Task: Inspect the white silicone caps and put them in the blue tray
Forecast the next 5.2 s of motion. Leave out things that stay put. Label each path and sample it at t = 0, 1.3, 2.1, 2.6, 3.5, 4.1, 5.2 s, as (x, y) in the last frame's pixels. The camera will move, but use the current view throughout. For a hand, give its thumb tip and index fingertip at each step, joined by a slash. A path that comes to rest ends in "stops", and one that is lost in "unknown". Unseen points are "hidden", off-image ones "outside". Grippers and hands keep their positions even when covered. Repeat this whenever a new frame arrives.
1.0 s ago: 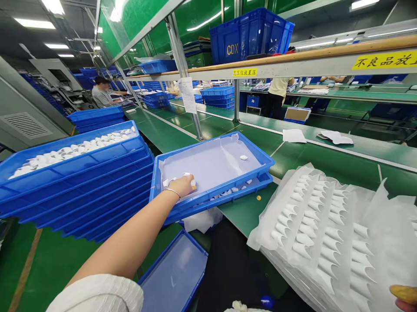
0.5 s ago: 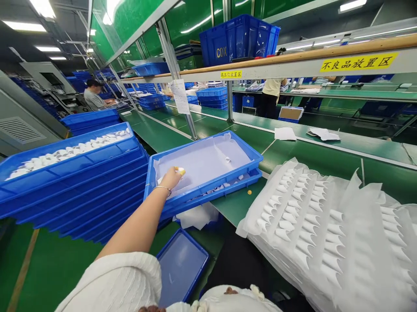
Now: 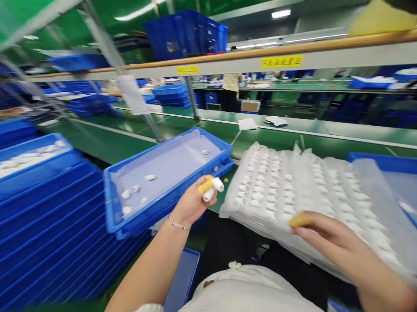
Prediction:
white silicone cap: (218, 185) (271, 217) (272, 219) (270, 220) (274, 220) stops
white silicone cap: (208, 195) (260, 219) (261, 221) (259, 221) (260, 228) stops
left hand: (213, 179)/(213, 183) (273, 225)/(265, 222) (276, 228)/(267, 223) (274, 229)/(267, 223) (273, 229)/(266, 227) (273, 228)/(273, 216) (274, 228)/(274, 219)
right hand: (296, 232)/(291, 231) (273, 216)/(278, 221) (270, 218)/(279, 222) (275, 211)/(277, 220) (268, 217)/(280, 225) (277, 216)/(276, 220) (276, 221)/(276, 215)

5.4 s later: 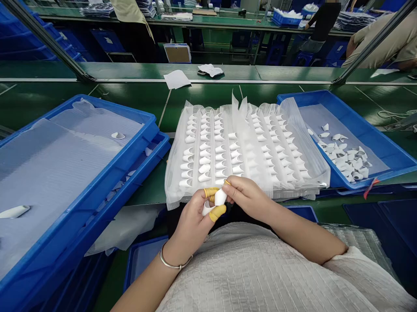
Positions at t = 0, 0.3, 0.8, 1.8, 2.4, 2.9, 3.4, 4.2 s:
right hand: (221, 188)/(230, 198) (225, 186)/(223, 186) (225, 203)/(223, 192) (223, 202)/(222, 194) (220, 202)/(223, 195) (230, 179)/(231, 191) (223, 197)/(226, 200) (230, 180)/(232, 185)

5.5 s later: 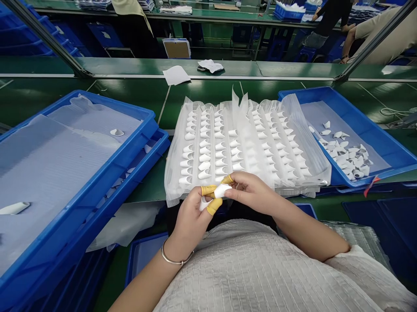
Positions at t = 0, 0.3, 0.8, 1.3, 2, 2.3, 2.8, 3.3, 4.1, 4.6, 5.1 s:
white silicone cap: (222, 191) (220, 191) (219, 192) (220, 193) (221, 194) (222, 194) (226, 152) (233, 123) (232, 126) stops
white silicone cap: (204, 205) (203, 205) (201, 206) (201, 206) (202, 207) (204, 209) (201, 199) (187, 194) (203, 194) (219, 196) (219, 195)
left hand: (217, 198)/(214, 195) (217, 198)/(213, 196) (214, 199)/(210, 199) (215, 200)/(211, 198) (216, 200)/(215, 196) (215, 202)/(220, 199) (211, 197)/(213, 184) (197, 189)/(194, 183) (211, 193)/(207, 173) (220, 202)/(212, 204) (225, 203)/(214, 198)
right hand: (222, 192)/(226, 193) (223, 198)/(222, 186) (221, 202)/(219, 188) (220, 200)/(220, 193) (221, 200)/(221, 193) (224, 194)/(229, 190) (227, 155)/(233, 154) (239, 121)/(238, 127) (216, 177)/(223, 182) (216, 196)/(231, 194) (226, 176)/(230, 187)

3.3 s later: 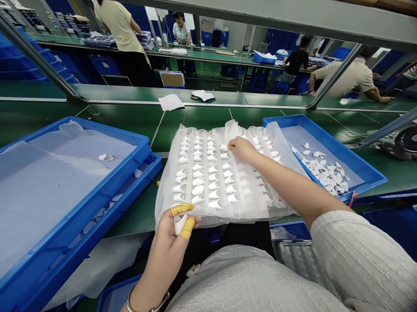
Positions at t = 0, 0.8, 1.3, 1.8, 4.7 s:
white silicone cap: (180, 224) (198, 223) (214, 224) (214, 224) hidden
left hand: (192, 219)/(188, 211) (207, 222)/(201, 199) (215, 231)/(207, 234) (220, 232)/(209, 227) (91, 211)/(134, 206)
right hand: (230, 146)/(230, 151) (211, 205)/(218, 209) (212, 226)/(226, 222) (221, 203)/(225, 214) (231, 213)/(223, 211)

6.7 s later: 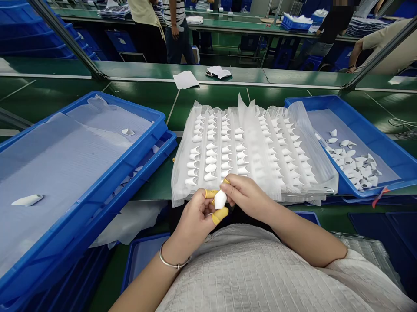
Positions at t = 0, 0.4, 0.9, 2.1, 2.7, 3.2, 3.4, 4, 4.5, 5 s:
white silicone cap: (220, 199) (218, 196) (221, 192) (224, 196) (221, 190) (225, 194) (222, 192) stops
left hand: (225, 208)/(217, 202) (225, 206)/(218, 196) (225, 202)/(219, 198) (225, 203)/(224, 193) (220, 199)/(216, 195) (221, 203)/(219, 198) (220, 202)/(217, 195) (220, 201)/(215, 197) stops
right hand: (220, 186)/(229, 195) (221, 188)/(227, 195) (216, 191)/(230, 194) (225, 187)/(230, 193) (222, 200)/(219, 184) (229, 176)/(229, 190) (224, 192)/(231, 197) (224, 199)/(222, 189) (223, 200)/(222, 188) (223, 199)/(228, 196)

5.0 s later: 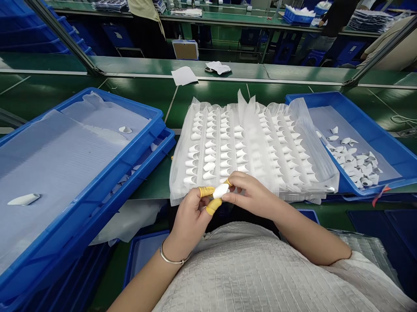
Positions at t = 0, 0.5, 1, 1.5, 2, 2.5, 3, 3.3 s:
left hand: (217, 199)/(211, 196) (217, 200)/(211, 198) (217, 201)/(213, 196) (217, 200)/(213, 196) (218, 201)/(214, 197) (219, 200)/(216, 195) (218, 200)/(217, 196) (220, 202)/(215, 207)

